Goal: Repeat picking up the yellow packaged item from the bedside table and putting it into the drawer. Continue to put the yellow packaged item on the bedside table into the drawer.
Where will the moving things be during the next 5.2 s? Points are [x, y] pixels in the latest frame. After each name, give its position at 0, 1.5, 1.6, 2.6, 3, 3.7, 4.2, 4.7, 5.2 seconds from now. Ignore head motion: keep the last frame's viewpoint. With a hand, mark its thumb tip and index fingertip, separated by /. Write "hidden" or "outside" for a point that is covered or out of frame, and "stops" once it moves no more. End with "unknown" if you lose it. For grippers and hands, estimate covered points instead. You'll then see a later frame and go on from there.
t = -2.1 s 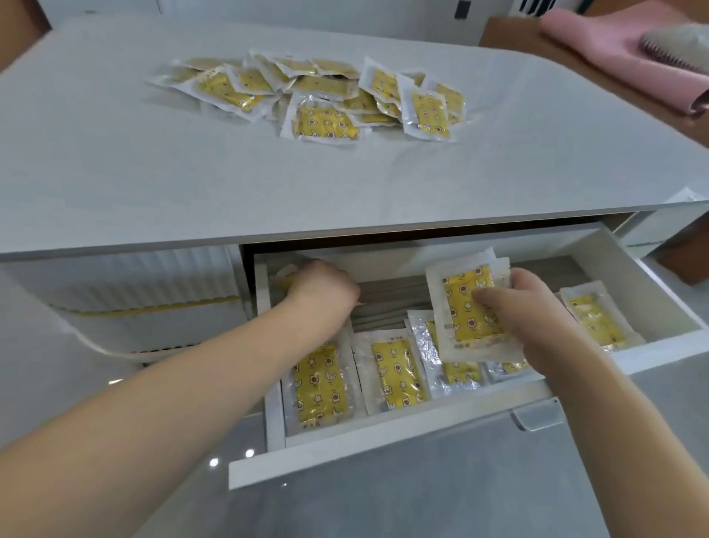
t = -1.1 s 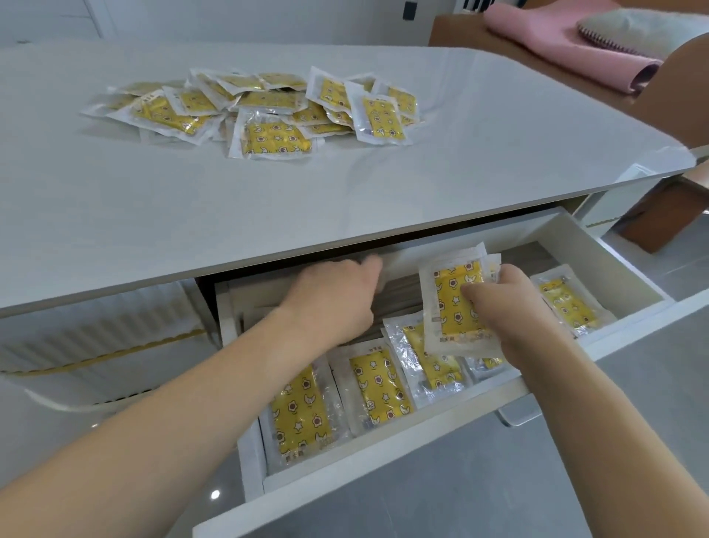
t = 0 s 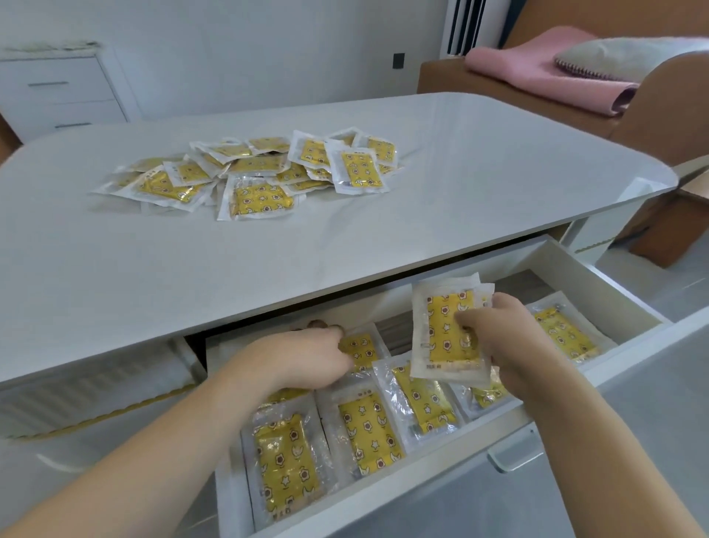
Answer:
bunch of yellow packets: [357, 352] [359, 337] [359, 337] hidden hidden hidden hidden hidden hidden
bunch of yellow packets: [452, 327] [500, 301] [506, 298] [466, 314] hidden hidden hidden hidden hidden
left hand: [347, 357]/[342, 337] [477, 313]/[480, 312] [472, 303]/[487, 314] [435, 300]/[439, 297] [528, 257]/[519, 266] unknown
right hand: [459, 319]/[462, 312] [548, 269]/[536, 274] [558, 268]/[546, 275] [534, 289]/[542, 274] [633, 220]/[637, 208] unknown

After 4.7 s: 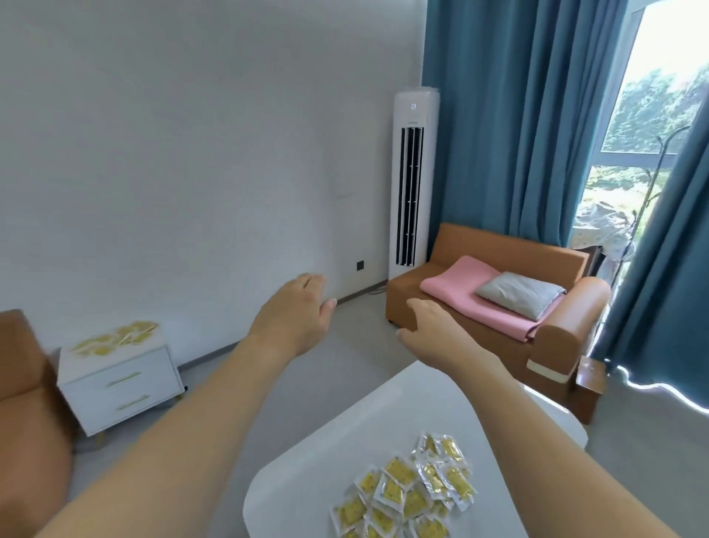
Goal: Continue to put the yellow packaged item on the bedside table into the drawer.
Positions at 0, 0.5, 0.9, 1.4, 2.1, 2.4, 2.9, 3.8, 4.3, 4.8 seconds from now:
left hand: [330, 295]/[322, 273] [183, 268]/[184, 255] [154, 230]/[156, 221] [78, 223]/[81, 217] [77, 268]/[80, 267] [79, 320]/[85, 322] [97, 348]/[90, 345] [93, 348]/[74, 350] [95, 349]/[77, 354] [93, 349]/[78, 353]
right hand: [406, 329]/[413, 312] [248, 293]/[263, 280] [212, 248]/[226, 236] [123, 237]/[135, 227] [112, 264]/[121, 263] [112, 308]/[118, 311] [120, 339]/[128, 340] [123, 336]/[128, 339] [117, 340]/[139, 337] [122, 333]/[126, 333]

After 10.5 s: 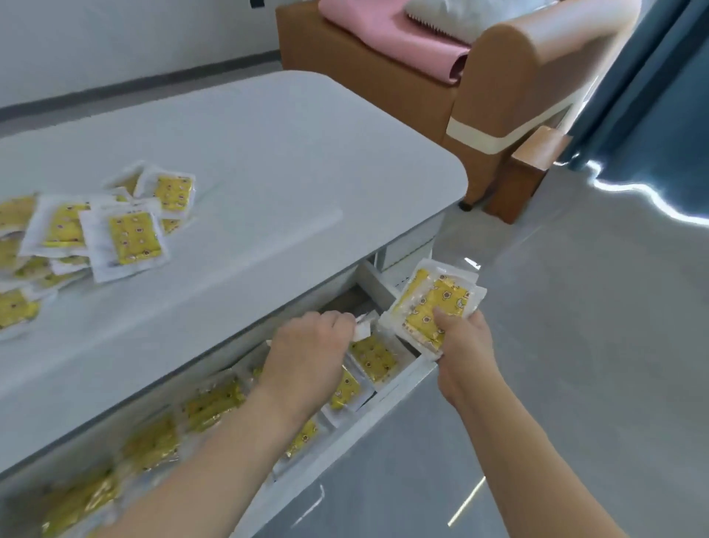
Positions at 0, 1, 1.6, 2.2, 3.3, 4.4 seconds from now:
bunch of yellow packets: [361, 328] [331, 314] [334, 319] [366, 305] hidden [347, 312]
bunch of yellow packets: [434, 307] [423, 301] [415, 305] [432, 303] [384, 324] [428, 299]
left hand: [318, 359]/[341, 346] [322, 315]/[323, 294] [322, 320]/[323, 305] [355, 302]/[364, 287] [330, 321]/[336, 314] [352, 358]/[359, 360]
right hand: [435, 309]/[440, 298] [415, 303]/[419, 293] [409, 303]/[412, 297] [429, 298]/[426, 293] [391, 298]/[392, 290] [473, 270]/[467, 274]

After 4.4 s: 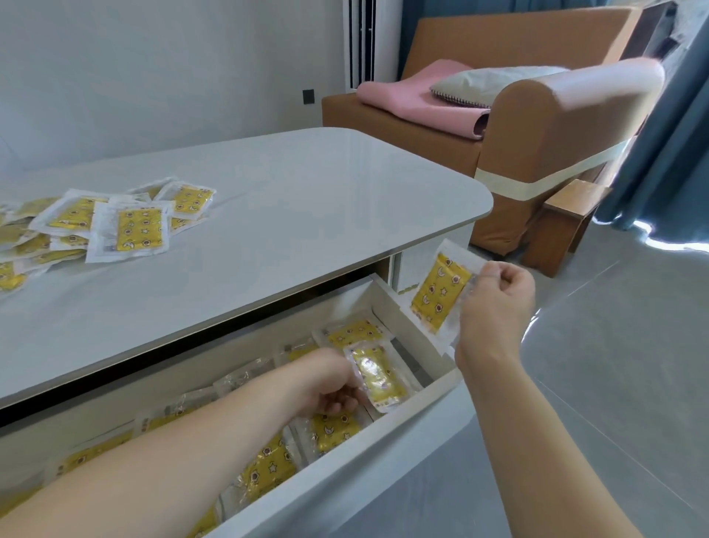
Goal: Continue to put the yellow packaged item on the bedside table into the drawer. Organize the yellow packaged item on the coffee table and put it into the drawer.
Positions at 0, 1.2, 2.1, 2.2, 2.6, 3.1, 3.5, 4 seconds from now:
bunch of yellow packets: [441, 292] [346, 397] [335, 418] [334, 419] [330, 413] [330, 413] [330, 413] hidden
left hand: [352, 385]/[361, 389] [333, 372]/[333, 376] [313, 390]/[304, 397] [309, 388]/[301, 398] [320, 333]/[314, 339] outside unknown
right hand: [499, 263]/[490, 264] [371, 314]/[367, 307] [372, 320]/[365, 308] [369, 323]/[363, 308] [376, 319]/[370, 298] outside unknown

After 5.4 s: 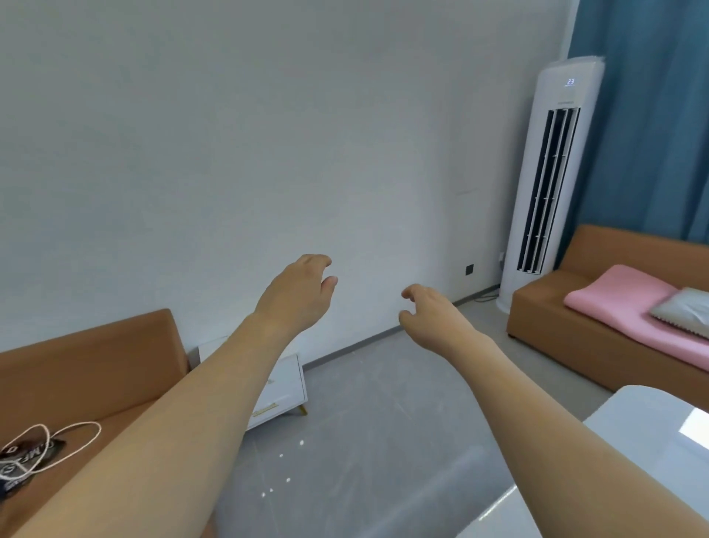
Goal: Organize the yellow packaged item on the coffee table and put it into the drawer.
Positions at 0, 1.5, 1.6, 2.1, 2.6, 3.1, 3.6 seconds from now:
bunch of yellow packets: hidden [229, 319] [229, 319] [238, 341] [238, 336] [231, 347] [228, 345]
yellow packet: hidden [261, 325] [261, 325] [271, 342] [252, 340] [243, 351] [244, 351]
left hand: [331, 274]/[326, 258] [225, 292]/[226, 292] [228, 311]/[228, 310] [239, 345]/[231, 340] [238, 339]/[238, 338] [233, 349]/[226, 347] [231, 349]/[227, 347]
right hand: [407, 309]/[404, 289] [258, 292]/[264, 295] [260, 308]/[267, 311] [267, 344]/[278, 349] [253, 343]/[255, 344] [241, 356]/[244, 356] [239, 358]/[243, 357]

